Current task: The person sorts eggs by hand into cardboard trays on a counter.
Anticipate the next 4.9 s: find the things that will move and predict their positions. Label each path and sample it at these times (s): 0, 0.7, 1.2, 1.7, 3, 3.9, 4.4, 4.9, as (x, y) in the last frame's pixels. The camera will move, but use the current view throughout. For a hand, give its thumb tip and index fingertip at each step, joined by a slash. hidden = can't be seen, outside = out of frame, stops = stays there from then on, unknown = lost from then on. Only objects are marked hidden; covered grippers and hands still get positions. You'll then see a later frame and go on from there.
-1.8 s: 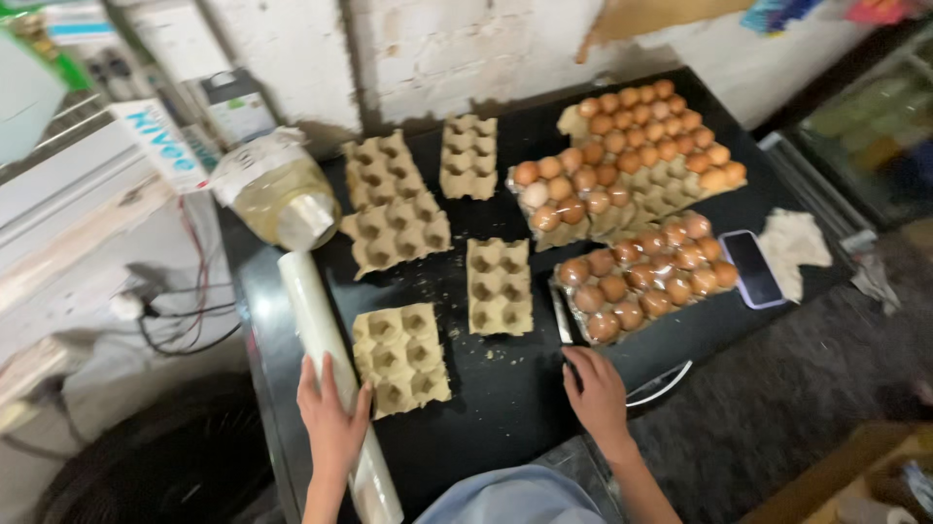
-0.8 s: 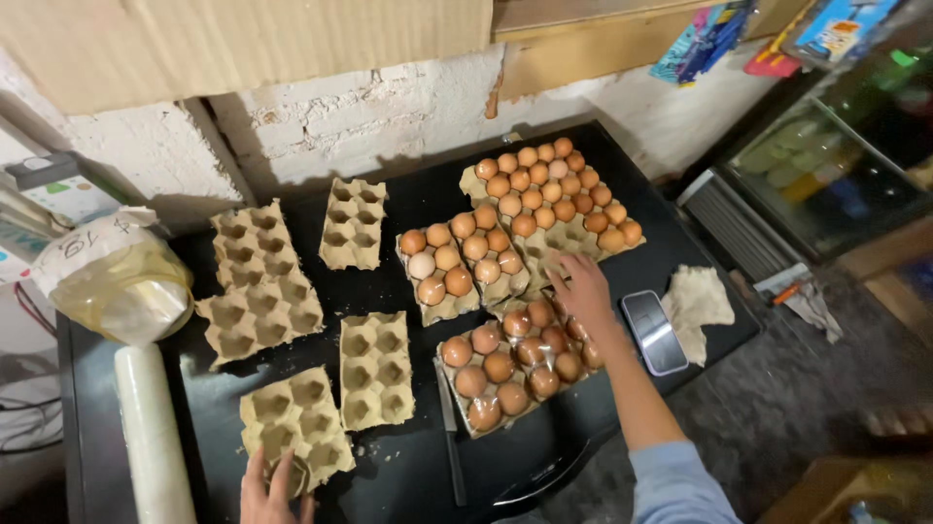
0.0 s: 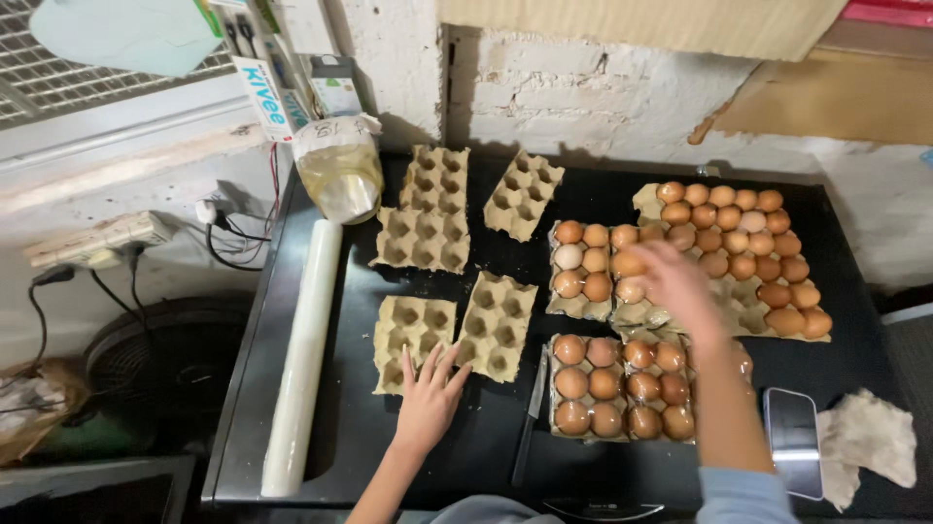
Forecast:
brown egg: (630, 263) (476, 294) (485, 297) stops
brown egg: (713, 265) (713, 265) (713, 265) (717, 262) (519, 298) stops
brown egg: (784, 320) (784, 320) (784, 320) (784, 320) (784, 320) (787, 315) (789, 313) (593, 291)
left hand: (460, 394)/(469, 374) (466, 385)/(461, 388) (460, 389)/(474, 375) (472, 392)/(484, 377) (454, 392)/(454, 375) (444, 384)/(449, 366) (459, 390)/(470, 371) (458, 394)/(479, 380)
right hand: (639, 288)/(624, 256) (484, 313)/(476, 287) (695, 303)/(694, 296) (709, 278)/(725, 252) (531, 316)/(522, 289) (737, 305)/(756, 296) (765, 316)/(808, 313) (588, 311)/(601, 283)

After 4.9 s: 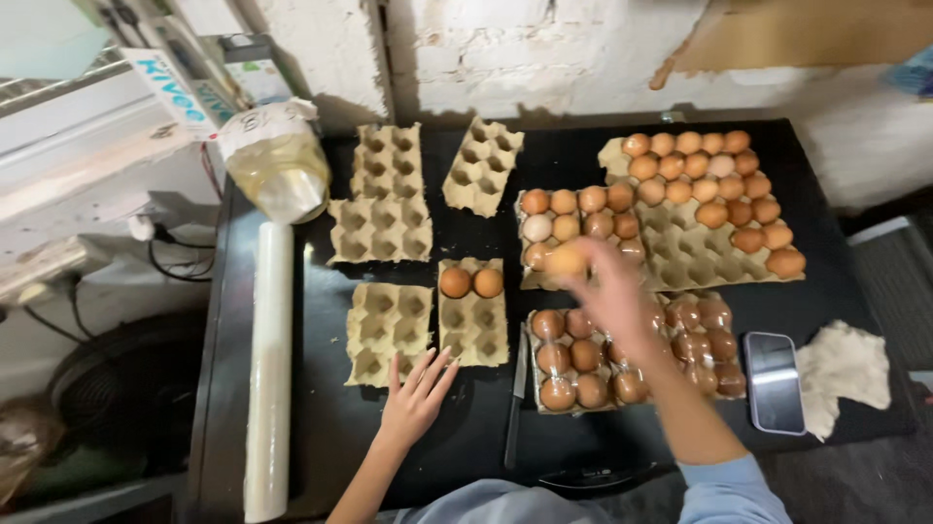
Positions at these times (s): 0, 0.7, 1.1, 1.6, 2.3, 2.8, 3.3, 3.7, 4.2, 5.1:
brown egg: (566, 262) (464, 310) stops
brown egg: (711, 214) (711, 214) (711, 214) (719, 208) (489, 318) (495, 312) stops
brown egg: (746, 239) (746, 239) (746, 239) (746, 239) (746, 239) (746, 239) (749, 233) (721, 220) (452, 355) (468, 341)
left hand: (438, 389)/(458, 372) (445, 391)/(458, 373) (446, 391)/(459, 368) (448, 389)/(457, 367) (439, 393)/(455, 374) (443, 393)/(455, 372) (448, 389)/(456, 368) (447, 387)/(458, 368) (440, 392)/(437, 365) (443, 389)/(452, 363)
right hand: (562, 286)/(572, 255) (497, 323)/(495, 292) (696, 232)/(734, 208) (702, 215)/(731, 201) (495, 343)/(486, 311) (677, 250)/(692, 226) (723, 241)/(761, 217) (710, 237)/(732, 217) (452, 380)/(445, 354) (720, 215)/(751, 194)

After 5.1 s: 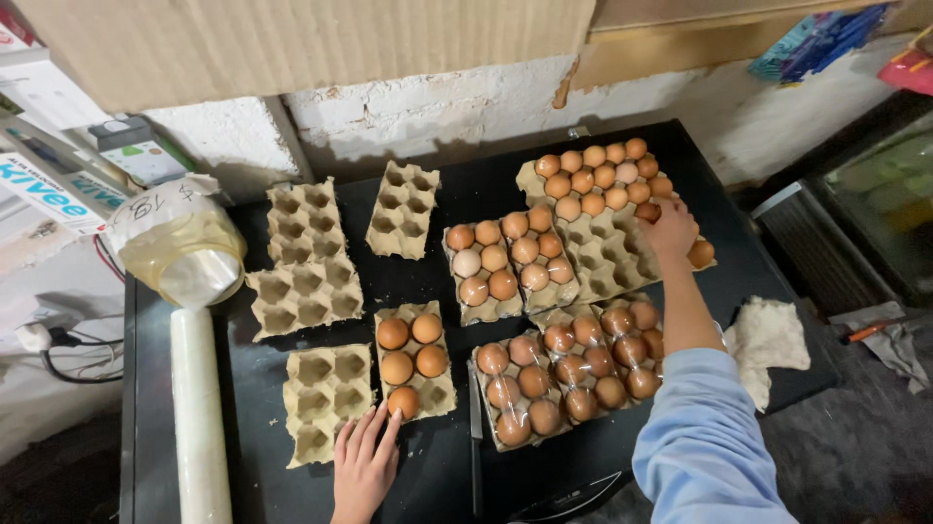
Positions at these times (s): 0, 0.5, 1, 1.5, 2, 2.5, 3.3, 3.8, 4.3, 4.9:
six-cup cardboard egg tray: (414, 360) (414, 360) (414, 360) (417, 365) (431, 344) stops
six-cup cardboard egg tray: (328, 402) (328, 402) (328, 402) (333, 400) (314, 414) (314, 424) (314, 424) (314, 424) (314, 424) (322, 422)
brown egg: (649, 213) (613, 214) (439, 399) (446, 390) (453, 381) (460, 372) stops
plastic-wrapped six-egg pack: (481, 268) (481, 268) (481, 268) (481, 268) (481, 268) (481, 268) (484, 269) (480, 251) stops
plastic-wrapped six-egg pack: (538, 255) (538, 255) (538, 255) (538, 255) (538, 255) (538, 255) (540, 255) (529, 232) stops
left hand: (396, 448)/(399, 420) (392, 450)/(400, 423) (388, 457)/(400, 428) (366, 459)/(360, 424) (355, 467)/(348, 427) (449, 428)/(391, 374) (487, 317)/(470, 268) (472, 269)/(473, 240) (459, 338)/(418, 277) (360, 462)/(280, 438)
right hand: (632, 221)/(654, 198) (617, 233)/(626, 211) (444, 427)/(442, 396) (411, 455)/(390, 374) (426, 421)/(395, 375) (512, 339)/(521, 295) (552, 319)/(567, 263) (541, 290)/(556, 238) (567, 227)/(574, 196) (579, 223)/(573, 191)

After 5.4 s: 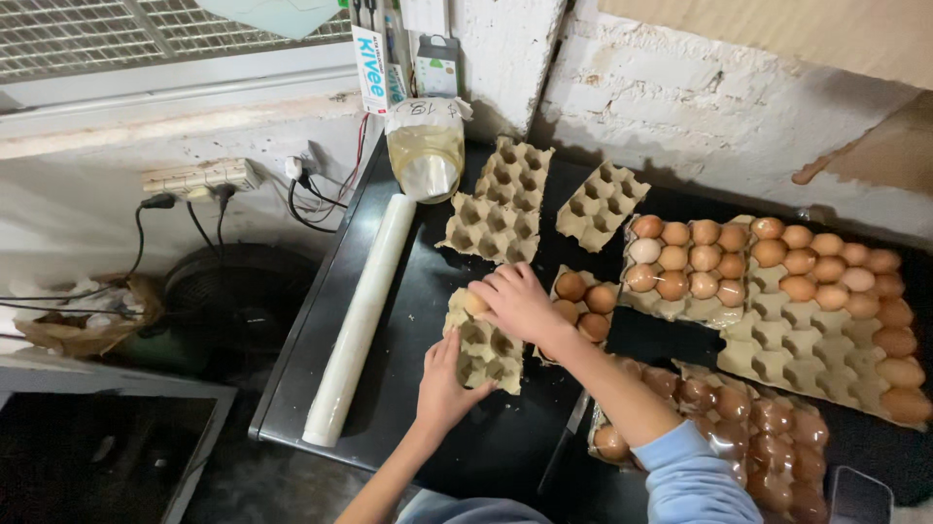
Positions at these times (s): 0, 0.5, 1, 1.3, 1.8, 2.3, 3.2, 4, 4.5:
brown egg: (797, 288) (797, 288) (797, 288) (797, 288) (805, 286) (804, 285) (818, 286) (835, 299) (814, 313)
left hand: (495, 391)/(458, 336) (511, 363)/(491, 310) (489, 325)/(500, 300) (489, 324)/(491, 301) (489, 323)/(499, 299) stops
right hand: (481, 323)/(478, 297) (574, 320)/(579, 273) (803, 310)/(835, 291) (801, 312)/(809, 271) (811, 301)/(803, 271) (805, 302)/(795, 275) (806, 294)/(835, 269) (846, 300)/(848, 298) (808, 315)/(831, 310)

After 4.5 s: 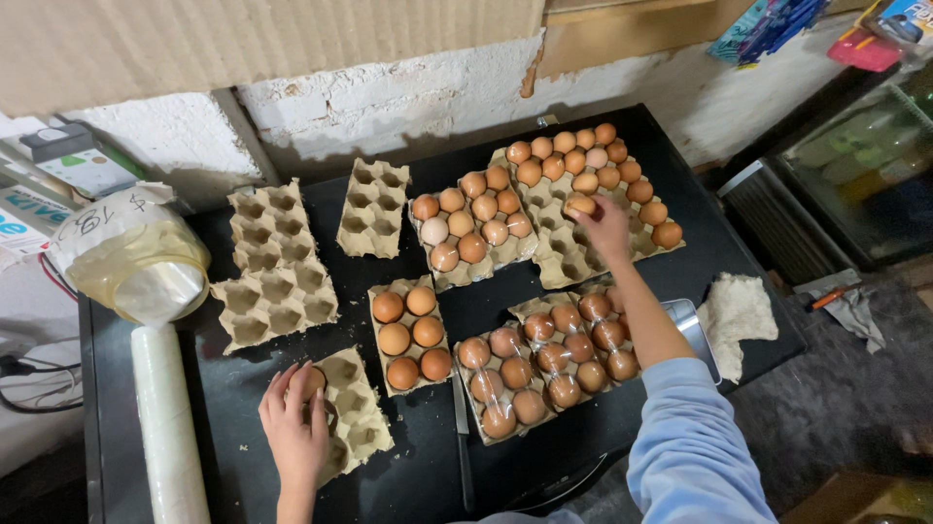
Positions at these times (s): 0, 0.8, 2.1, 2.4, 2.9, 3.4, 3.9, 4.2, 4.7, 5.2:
brown egg: (585, 183) (587, 180) (356, 354) (341, 376) (347, 368) stops
brown egg: (666, 234) (666, 234) (666, 234) (666, 234) (666, 234) (670, 230) (678, 230) (619, 218) (345, 390) (326, 420)
left hand: (318, 400)/(311, 374) (319, 401)/(312, 372) (318, 408)/(296, 384) (317, 414)/(298, 389) (332, 418)/(291, 388) (325, 439)/(278, 406) (324, 438)/(288, 406) (323, 441)/(290, 408) (292, 453)/(285, 418) (319, 442)/(297, 411)
right hand: (572, 217)/(584, 202) (581, 192)/(583, 165) (369, 381)/(346, 348) (351, 404)/(327, 382) (383, 386)/(355, 347) (653, 233)/(695, 205) (664, 227)/(697, 218) (623, 232)/(632, 223) (346, 437)/(330, 390) (361, 448)/(336, 404)

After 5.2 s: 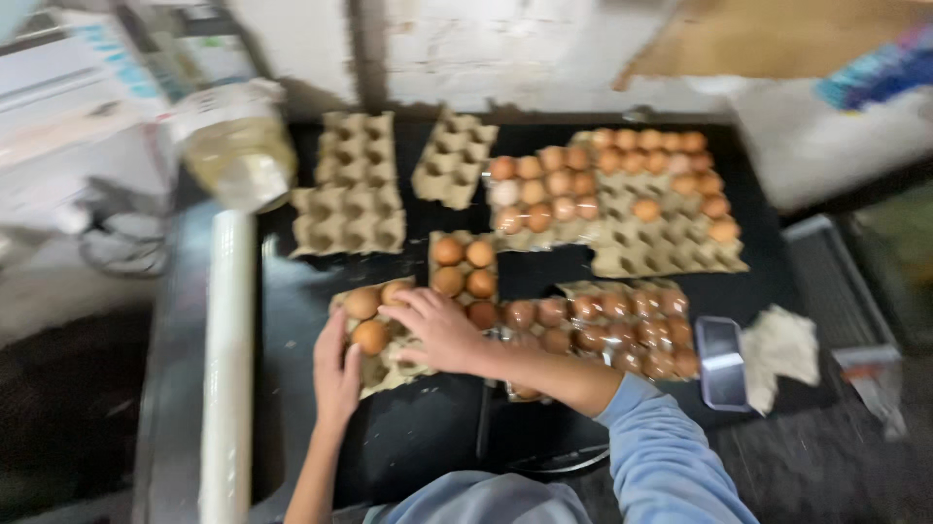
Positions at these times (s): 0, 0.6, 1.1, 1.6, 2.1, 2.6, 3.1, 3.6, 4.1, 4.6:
brown egg: (723, 229) (723, 229) (723, 229) (715, 219) (719, 193) (411, 327) (396, 330) (404, 326) stops
right hand: (398, 364)/(385, 318) (638, 207)/(638, 185) (627, 210)/(640, 185) (700, 218)/(738, 201) (717, 184)/(749, 179) (408, 361)/(409, 319) (391, 364)/(396, 321) (571, 227)/(582, 205) (602, 178)/(600, 144) (605, 170)/(607, 137)

